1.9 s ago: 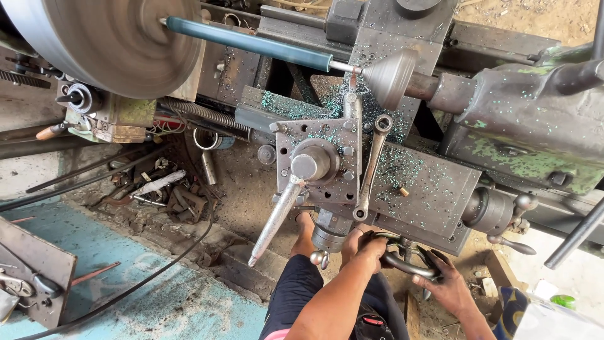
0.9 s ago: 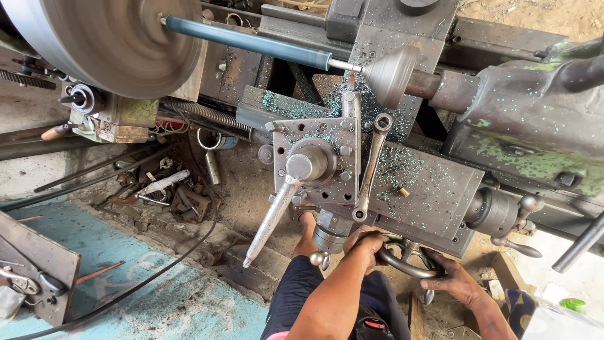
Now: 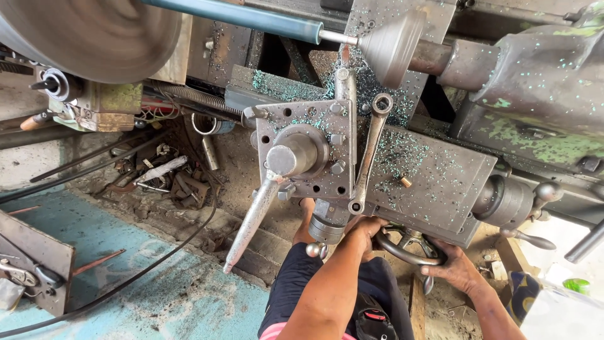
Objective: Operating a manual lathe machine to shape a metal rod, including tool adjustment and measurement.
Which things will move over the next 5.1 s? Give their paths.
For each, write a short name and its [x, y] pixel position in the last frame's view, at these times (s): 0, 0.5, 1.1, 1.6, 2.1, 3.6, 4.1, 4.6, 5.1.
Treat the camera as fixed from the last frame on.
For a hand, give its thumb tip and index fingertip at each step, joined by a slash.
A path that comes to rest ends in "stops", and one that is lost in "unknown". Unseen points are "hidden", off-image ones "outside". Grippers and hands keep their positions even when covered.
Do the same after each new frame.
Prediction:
left hand: [388, 223]/[385, 225] [385, 222]/[382, 224] [376, 219]/[381, 243] [352, 297]/[363, 318] [246, 251]/[246, 251] [226, 241]/[223, 239] [225, 236]/[220, 232] stops
right hand: [421, 270]/[430, 237] [417, 269]/[431, 237] [410, 266]/[432, 238] [406, 263]/[433, 238] [402, 262]/[434, 242] [438, 245]/[427, 257] [440, 252]/[405, 268] [434, 281]/[396, 258] [418, 272]/[399, 264]

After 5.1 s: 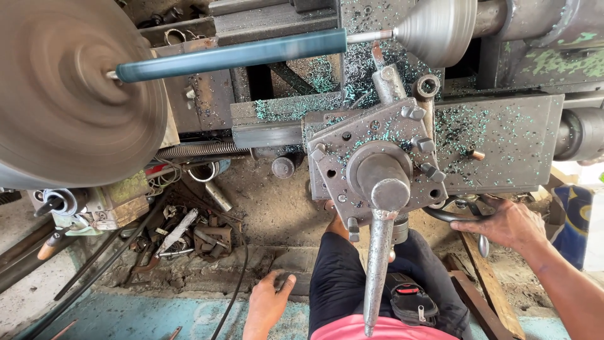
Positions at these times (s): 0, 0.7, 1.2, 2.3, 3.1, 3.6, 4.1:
spoked metal carriage handwheel: [457, 205] [471, 208] [463, 217] [468, 209] stops
left hand: [294, 274]/[283, 273] [359, 267]/[327, 243] [411, 249]/[382, 236] [404, 244]/[359, 220] [403, 248]/[393, 228] [405, 248]/[391, 223] [405, 248]/[387, 223]
right hand: [495, 232]/[470, 231] [476, 227]/[514, 197] [465, 214]/[466, 208] [494, 207]/[498, 209] [495, 234]/[488, 193] [490, 231]/[488, 193] [488, 232]/[490, 193]

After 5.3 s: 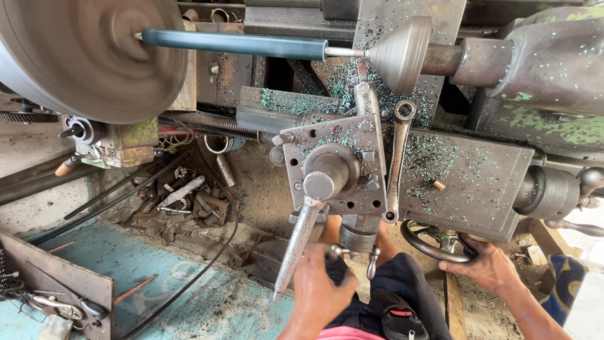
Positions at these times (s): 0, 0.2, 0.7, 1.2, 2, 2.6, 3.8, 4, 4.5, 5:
left hand: [351, 271]/[334, 260] [401, 293]/[396, 289] [448, 261]/[415, 262] [432, 234]/[417, 245] [419, 238]/[419, 227] [415, 234]/[418, 225] [413, 231]/[411, 225] [415, 230]/[407, 224] [417, 227]/[407, 227] [411, 223]/[411, 233]
right hand: [443, 269]/[468, 233] [441, 268]/[469, 235] [446, 266]/[468, 238] [444, 267]/[469, 239] [432, 264]/[466, 238] [450, 267]/[472, 233] [459, 270]/[465, 233] [459, 269]/[464, 233] [455, 268]/[466, 233] [450, 268]/[466, 233]

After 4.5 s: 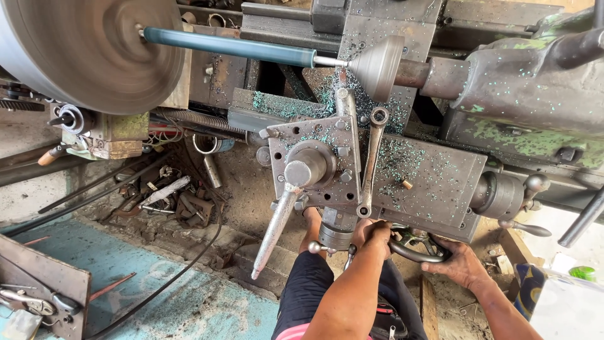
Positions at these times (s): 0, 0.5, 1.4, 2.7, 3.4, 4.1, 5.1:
left hand: [390, 227]/[381, 226] [385, 222]/[385, 232] [401, 232]/[396, 236] [394, 231]/[390, 234] [394, 230]/[381, 229] [391, 223]/[378, 226] [410, 239]/[405, 240]
right hand: [423, 266]/[435, 234] [418, 265]/[435, 234] [422, 269]/[431, 243] [428, 267]/[442, 242] [437, 266]/[439, 242] [424, 265]/[438, 244] [424, 273]/[413, 250]

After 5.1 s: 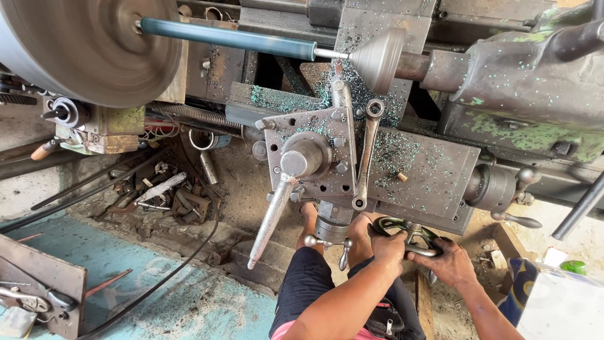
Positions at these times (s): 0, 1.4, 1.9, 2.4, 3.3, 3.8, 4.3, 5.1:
left hand: [406, 233]/[401, 234] [396, 229]/[384, 226] [395, 229]/[379, 222] [391, 224]/[379, 225] [305, 293]/[322, 294] [263, 297]/[283, 286] [259, 290]/[274, 279] [241, 285]/[260, 279]
right hand: [420, 267]/[409, 245] [420, 262]/[432, 230] [419, 261]/[429, 227] [411, 257]/[431, 230] [436, 264]/[414, 246] [400, 259]/[434, 232] [395, 251]/[426, 235] [391, 246]/[427, 262]

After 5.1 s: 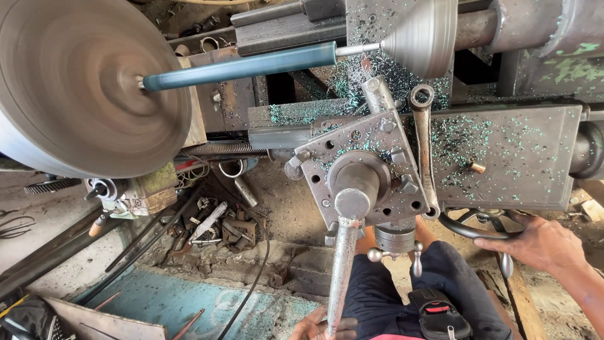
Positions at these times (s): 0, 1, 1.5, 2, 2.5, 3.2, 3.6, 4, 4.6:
left hand: [317, 320]/[333, 307] [338, 327]/[345, 300] [344, 308]/[346, 289] unknown
right hand: [475, 241]/[525, 250] [474, 240]/[527, 241] [513, 243]/[539, 216] [504, 223]/[501, 212] [520, 220]/[520, 229] [523, 222]/[526, 224] [535, 221]/[517, 214] [537, 245]/[521, 210] [514, 250]/[516, 209]

